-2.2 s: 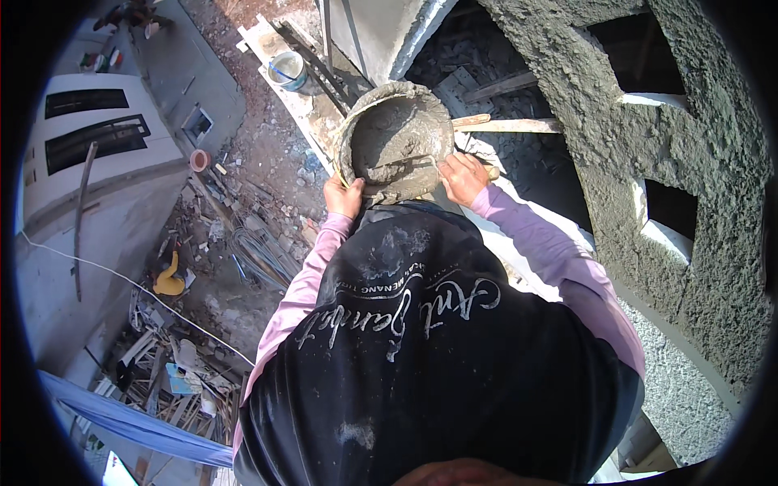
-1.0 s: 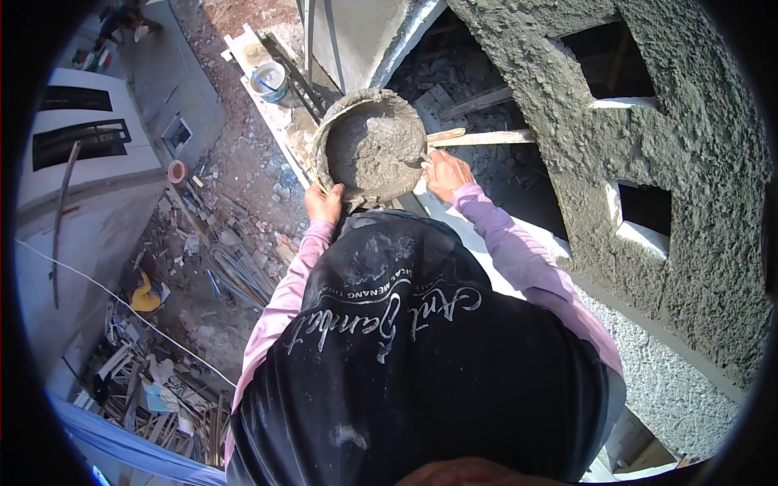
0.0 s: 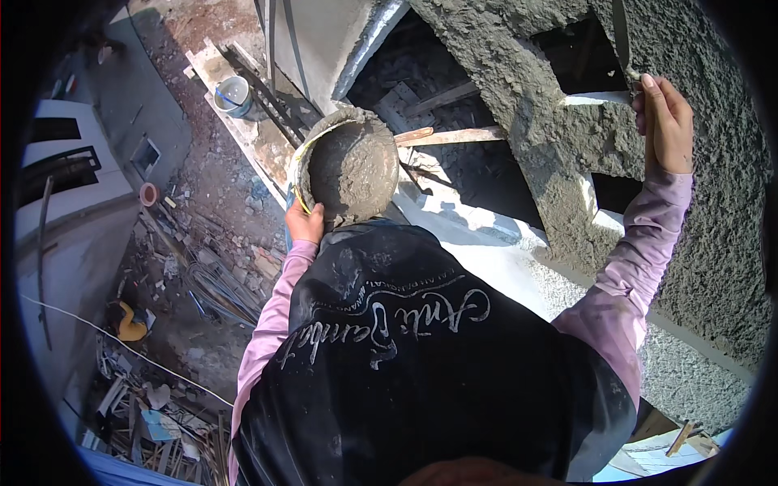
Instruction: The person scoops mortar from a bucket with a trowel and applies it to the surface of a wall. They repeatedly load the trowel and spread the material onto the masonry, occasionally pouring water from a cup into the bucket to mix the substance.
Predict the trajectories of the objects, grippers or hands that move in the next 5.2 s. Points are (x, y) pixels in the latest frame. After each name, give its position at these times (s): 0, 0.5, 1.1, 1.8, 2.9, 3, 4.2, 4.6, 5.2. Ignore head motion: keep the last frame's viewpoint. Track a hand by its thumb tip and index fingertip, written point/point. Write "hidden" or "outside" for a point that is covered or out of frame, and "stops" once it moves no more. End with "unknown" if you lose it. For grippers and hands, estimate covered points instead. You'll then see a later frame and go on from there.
steel trowel with wooden handle: (625, 51) (376, 158) (359, 185) outside (354, 185) (362, 179) (386, 138) (392, 171) (393, 149)
right hand: (633, 77)/(624, 88) (396, 176)/(402, 170) (381, 193)/(384, 188) (562, 15)/(562, 32) (375, 194)/(378, 188) (381, 187)/(385, 182) (403, 160)/(406, 153) (400, 186)/(406, 183) (432, 177)/(438, 164)

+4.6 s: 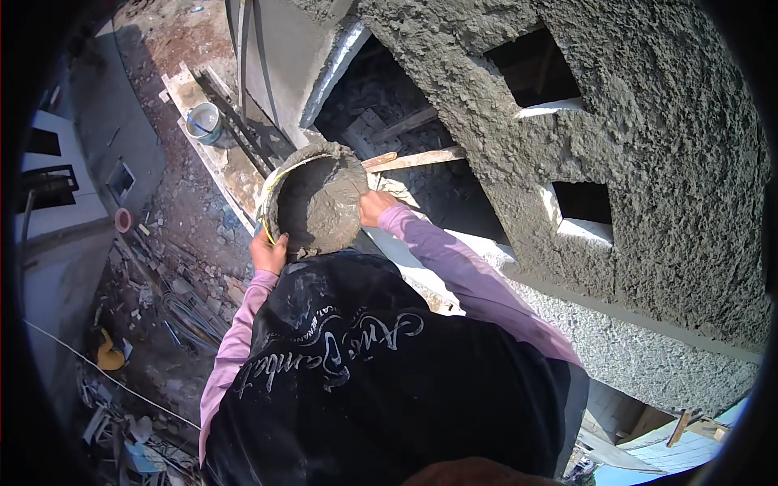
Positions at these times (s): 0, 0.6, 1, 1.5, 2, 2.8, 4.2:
mortar bucket with yellow handle: (315, 202) (306, 196) (308, 189) (312, 189) (314, 198) (298, 185) (317, 200)
steel trowel with wooden handle: (353, 194) (347, 170) (523, 41) (368, 168) (331, 216) (354, 67) (319, 225)
right hand: (362, 209)/(367, 206) (385, 195)/(391, 182) (568, 58)/(565, 72) (388, 183)/(391, 174) (347, 222)/(347, 215) (418, 75)/(422, 74) (332, 230)/(333, 223)

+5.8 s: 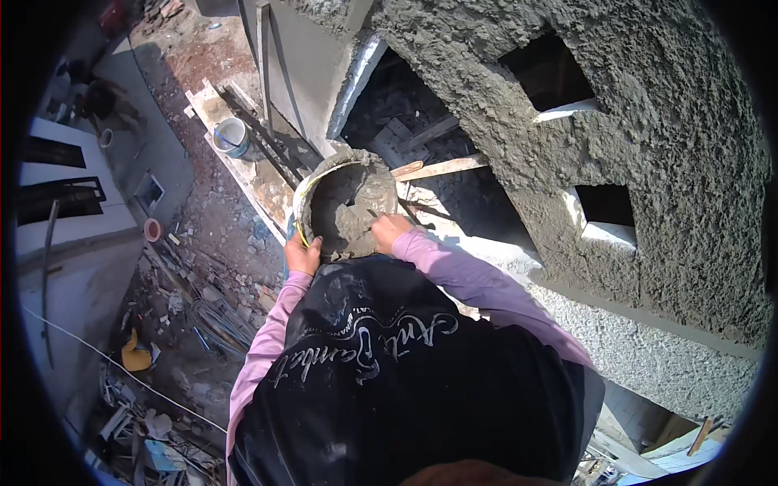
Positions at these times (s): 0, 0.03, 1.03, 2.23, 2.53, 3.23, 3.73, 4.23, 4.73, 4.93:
mortar bucket with yellow handle: (346, 204) (346, 205) (328, 197) (349, 209) (349, 209) (337, 199) (337, 203) (349, 207) (341, 201) (334, 195)
steel trowel with wooden handle: (363, 209) (370, 217) (382, 110) (385, 201) (353, 235) (522, 114) (567, 75) (379, 206) (355, 223) (365, 192)
right hand: (387, 229)/(388, 225) (391, 232)/(393, 228) (448, 125)/(454, 111) (409, 218)/(409, 210) (365, 245)/(367, 234) (585, 128)/(575, 126) (607, 107)/(611, 114) (406, 218)/(400, 207) (372, 232)/(376, 225) (395, 208)/(400, 196)

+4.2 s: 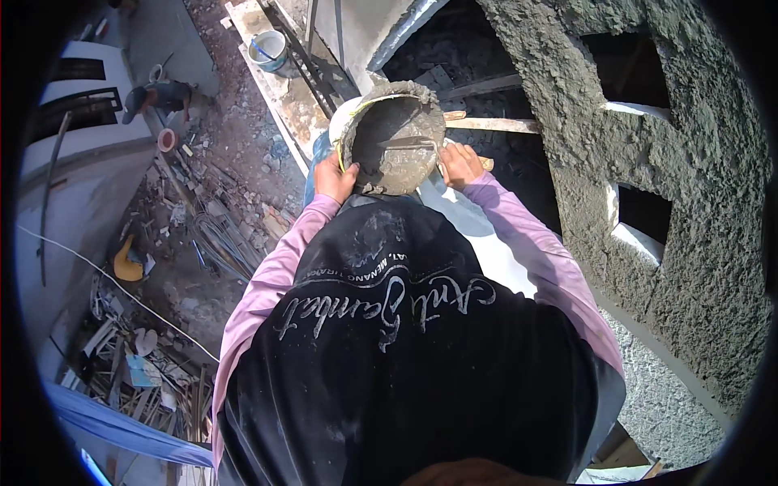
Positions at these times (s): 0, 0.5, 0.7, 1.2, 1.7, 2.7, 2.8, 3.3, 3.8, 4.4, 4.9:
mortar bucket with yellow handle: (389, 139) (382, 131) (375, 123) (372, 119) (386, 130) (384, 125) (381, 126) (372, 123) (390, 131) (401, 146) (399, 134)
steel trowel with wooden handle: (419, 145) (391, 157) (415, 124) outside (447, 121) (412, 138) (428, 106) hidden (547, 77) (422, 154) (423, 152)
left hand: (356, 163)/(348, 153) (348, 157)/(345, 150) (345, 155)/(338, 147) (341, 147)/(335, 144) (352, 155)/(345, 148) (348, 153)/(343, 146) (348, 153)/(343, 147) (344, 153)/(335, 149) (354, 155)/(349, 143) (361, 167)/(357, 156) (357, 157)/(355, 149)
right hand: (445, 163)/(441, 151) (407, 170)/(411, 164) (444, 148)/(451, 137) unknown

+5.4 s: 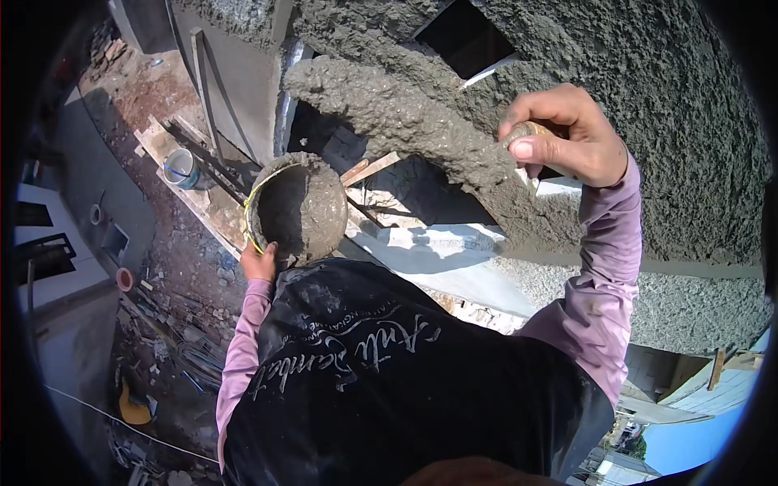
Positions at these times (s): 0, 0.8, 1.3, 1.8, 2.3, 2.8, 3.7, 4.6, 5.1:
mortar bucket with yellow handle: (297, 210) (308, 212) (313, 219) (299, 216) (299, 214) (309, 215) (313, 220) (294, 203) (301, 208)
steel trowel with wooden handle: (447, 137) (349, 193) (330, 243) (366, 194) (611, 99) (345, 196) (324, 244) (473, 93) (552, 165)
left hand: (273, 240)/(265, 236) (282, 245)/(277, 239) (284, 246)/(279, 241) (274, 244)/(268, 241) (274, 244)/(268, 239) (281, 242)/(275, 236) (291, 246)/(282, 242) (270, 233)/(263, 234) (275, 240)/(270, 232)
right hand: (516, 142)/(507, 136) (361, 218)/(362, 211) (344, 249)/(345, 243) (405, 217)/(411, 204) (625, 123)/(615, 131) (353, 222)/(355, 215) (334, 251)/(336, 246) (568, 148)/(540, 124) (563, 202)/(561, 203)

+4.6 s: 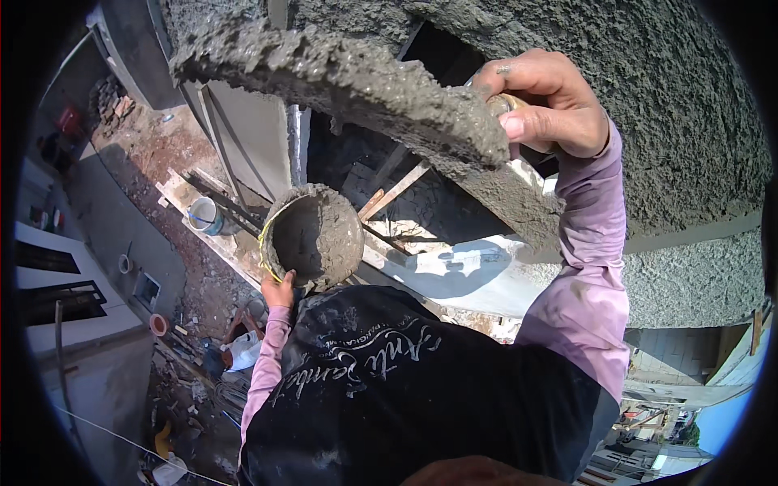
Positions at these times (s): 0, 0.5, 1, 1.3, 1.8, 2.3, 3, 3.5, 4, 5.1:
mortar bucket with yellow handle: (311, 238) (318, 242) (331, 248) (331, 249) (328, 250) (326, 252) (308, 240) (304, 237) (296, 235) (300, 260)
steel trowel with wooden handle: (413, 103) (541, 157) (351, 259) (344, 255) (351, 270) (334, 277) (327, 192) outside (465, 269) (426, 297)
left hand: (292, 268)/(286, 270) (297, 273)/(291, 267) (309, 276)/(303, 272) (308, 279)/(301, 275) (310, 278)/(302, 278) (309, 281)/(301, 280) (291, 274)/(285, 273) (289, 271)/(278, 272) (274, 248)/(267, 249) (286, 272)/(280, 271)
right hand: (505, 125)/(483, 114) (559, 191)/(557, 192) (380, 260)/(371, 253) (365, 273)/(364, 264) (379, 275)/(378, 270) (352, 284)/(356, 278) (363, 201)/(369, 190) outside (473, 282)/(469, 290) (437, 305)/(441, 309)

